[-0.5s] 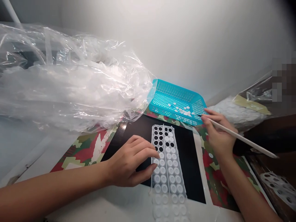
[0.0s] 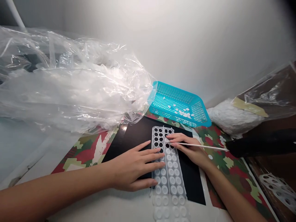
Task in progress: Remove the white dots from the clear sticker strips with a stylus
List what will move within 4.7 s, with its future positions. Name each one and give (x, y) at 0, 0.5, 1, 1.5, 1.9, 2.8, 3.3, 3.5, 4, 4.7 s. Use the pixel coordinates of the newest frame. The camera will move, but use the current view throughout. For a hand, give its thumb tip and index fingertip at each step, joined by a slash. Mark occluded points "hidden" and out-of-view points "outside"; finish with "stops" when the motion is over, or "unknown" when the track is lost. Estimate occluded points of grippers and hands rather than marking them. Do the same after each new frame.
white stylus: (199, 146) (202, 149) (229, 133) (240, 138) (203, 138) (219, 134) (213, 136) (222, 139) (203, 147) (210, 152)
right hand: (174, 144)/(171, 144) (177, 141)/(173, 138) (197, 128)/(195, 129) (203, 123)/(200, 121) (179, 140)/(176, 140) (190, 132)/(186, 132) (187, 135)/(183, 135) (187, 141)/(184, 142) (177, 144)/(174, 143) (182, 142)/(177, 138)

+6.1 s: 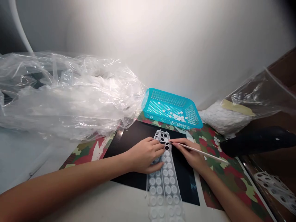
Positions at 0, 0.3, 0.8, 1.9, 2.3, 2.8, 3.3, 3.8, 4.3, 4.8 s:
white stylus: (199, 152) (203, 145) (237, 142) (192, 154) (191, 158) (198, 143) (205, 141) (232, 149) (217, 152) (195, 169)
clear sticker strip with white dots: (163, 177) (163, 176) (163, 175) (163, 175) (163, 175) (162, 175) (162, 175) (163, 175) (162, 177) (162, 184)
left hand: (165, 164)/(167, 154) (164, 165)/(166, 156) (164, 164)/(167, 153) (164, 164)/(167, 146) (164, 164)/(167, 147) (163, 164)/(168, 147) (164, 164)/(168, 149) (163, 164)/(168, 148) (155, 137)/(158, 133) (158, 145)/(162, 138)
right hand: (175, 144)/(171, 142) (179, 139)/(177, 139) (202, 125)/(201, 122) (171, 147)/(166, 144) (170, 146)/(163, 143) (174, 137)/(170, 136) (182, 134)/(178, 132) (198, 131)/(196, 127) (187, 136)/(182, 132) (170, 160)/(168, 159)

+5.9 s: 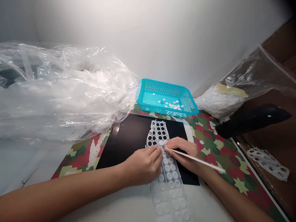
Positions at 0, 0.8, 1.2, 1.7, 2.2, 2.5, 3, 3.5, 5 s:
white stylus: (194, 159) (193, 148) (194, 148) (196, 151) (195, 158) (193, 166) (221, 140) (223, 126) (201, 150)
left hand: (162, 164)/(164, 154) (156, 157)/(164, 150) (156, 158)/(164, 150) (155, 157)/(163, 152) (157, 157)/(163, 151) (156, 156)/(162, 151) (155, 156)/(161, 153) (155, 157)/(164, 150) (156, 159)/(170, 151)
right hand: (168, 150)/(167, 151) (167, 144)/(167, 147) (167, 145)/(167, 148) (170, 147)/(167, 150) (171, 153)/(165, 152) (168, 150)/(162, 149) (191, 127)/(189, 127) (196, 112)/(194, 112) (173, 145)/(172, 149)

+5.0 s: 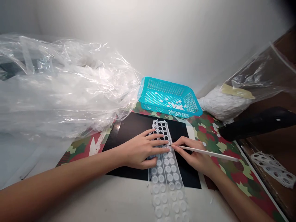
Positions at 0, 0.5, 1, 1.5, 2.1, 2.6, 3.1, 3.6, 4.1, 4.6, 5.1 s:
white stylus: (204, 152) (203, 150) (202, 156) (204, 156) (198, 174) (204, 147) (203, 146) (198, 141) (200, 143) (202, 158) (203, 158)
left hand: (157, 159)/(172, 151) (157, 159)/(172, 152) (158, 159)/(170, 152) (158, 159)/(170, 152) (159, 161)/(167, 155) (158, 160)/(168, 155) (158, 161)/(165, 155) (157, 162)/(165, 155) (158, 163)/(164, 156) (158, 161)/(162, 157) (158, 161)/(166, 157)
right hand: (175, 146)/(174, 150) (173, 145)/(173, 147) (172, 146)/(172, 150) (175, 148)/(172, 151) (172, 152)/(164, 148) (176, 142)/(170, 141) (175, 143)/(170, 142) (173, 144)/(172, 145) (173, 145)/(172, 147) (174, 152)/(170, 150) (173, 150)/(171, 150)

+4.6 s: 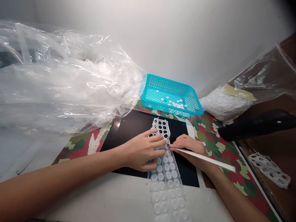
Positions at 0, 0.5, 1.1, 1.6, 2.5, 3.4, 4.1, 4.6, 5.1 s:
white stylus: (202, 158) (203, 157) (202, 159) (200, 164) (208, 150) (202, 148) (200, 153) (199, 157) (202, 161)
left hand: (158, 160)/(162, 155) (158, 159)/(166, 155) (158, 159)/(167, 151) (158, 159)/(163, 152) (158, 160)/(162, 156) (159, 160)/(167, 149) (159, 160)/(166, 151) stops
right hand: (174, 151)/(171, 149) (173, 149)/(171, 148) (172, 149)/(167, 147) (171, 151)/(165, 147) (177, 139)/(172, 138) (173, 141)/(172, 143) (171, 142)/(170, 145) (171, 144)/(170, 147) (173, 147)/(170, 149)

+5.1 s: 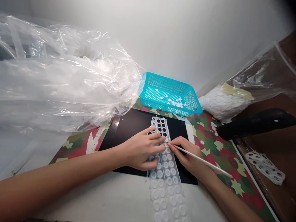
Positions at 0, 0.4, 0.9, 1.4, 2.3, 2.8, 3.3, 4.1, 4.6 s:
white stylus: (200, 159) (195, 163) (205, 147) (241, 135) (226, 112) (217, 139) (203, 147) (185, 169) (181, 168)
clear sticker strip with white dots: (164, 168) (164, 168) (164, 169) (164, 169) (160, 157) (160, 155) (162, 162) (161, 156) (160, 156)
left hand: (158, 159)/(164, 151) (159, 159)/(163, 150) (158, 159)/(164, 151) (158, 160)/(164, 150) (151, 132)/(154, 128) (153, 132)/(155, 129) (156, 126)/(156, 120) (158, 183)/(161, 168) (159, 184)/(158, 169)
right hand: (172, 145)/(169, 148) (171, 146)/(166, 145) (177, 139)/(174, 138) (205, 115)/(206, 114) (205, 101)/(200, 102) (191, 130)/(186, 132) (181, 144)/(176, 145) (160, 159)/(155, 157) (162, 159)/(153, 157)

